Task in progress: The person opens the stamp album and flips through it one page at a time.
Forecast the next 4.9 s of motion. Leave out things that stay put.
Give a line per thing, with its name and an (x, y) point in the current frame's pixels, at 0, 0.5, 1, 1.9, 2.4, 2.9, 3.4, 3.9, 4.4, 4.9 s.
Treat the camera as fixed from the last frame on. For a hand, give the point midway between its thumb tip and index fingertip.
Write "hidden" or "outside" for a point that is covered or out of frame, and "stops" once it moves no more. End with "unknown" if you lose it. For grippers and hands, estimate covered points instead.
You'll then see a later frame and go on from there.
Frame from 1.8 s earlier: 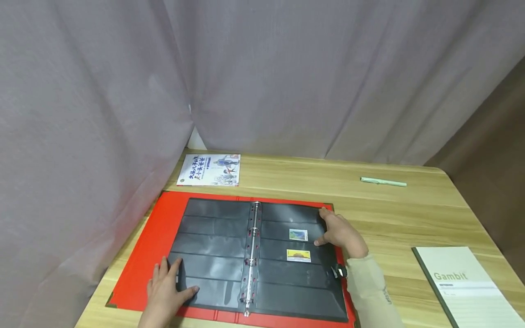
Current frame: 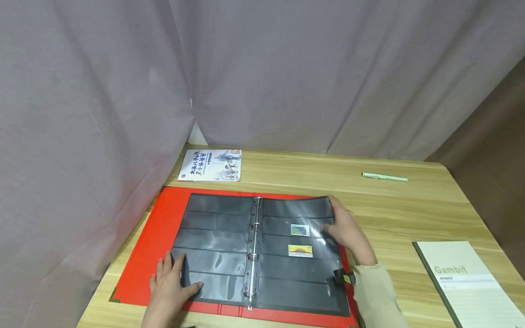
black album page with two stamps: (299, 251) (300, 249) (300, 249) (299, 246) (296, 241) (287, 237) (280, 232) (272, 229) (264, 231) (253, 231)
left hand: (202, 268) (202, 268) (202, 268) (201, 268) (201, 268) (206, 255) (224, 241) (234, 228) (255, 222) (256, 231)
right hand: (335, 209) (339, 221) (342, 232) (340, 236) (336, 227) (320, 216) (310, 208) (293, 203) (276, 198) (259, 200)

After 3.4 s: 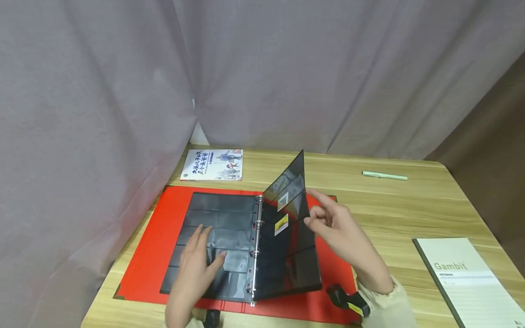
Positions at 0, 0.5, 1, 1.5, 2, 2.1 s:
black album page with two stamps: (283, 228) (275, 225) (268, 226) (257, 226) (248, 227) (243, 227)
left hand: (227, 238) (237, 224) (258, 218) (260, 226) (253, 233) (249, 232)
right hand: (312, 203) (295, 199) (279, 194) (262, 196) stops

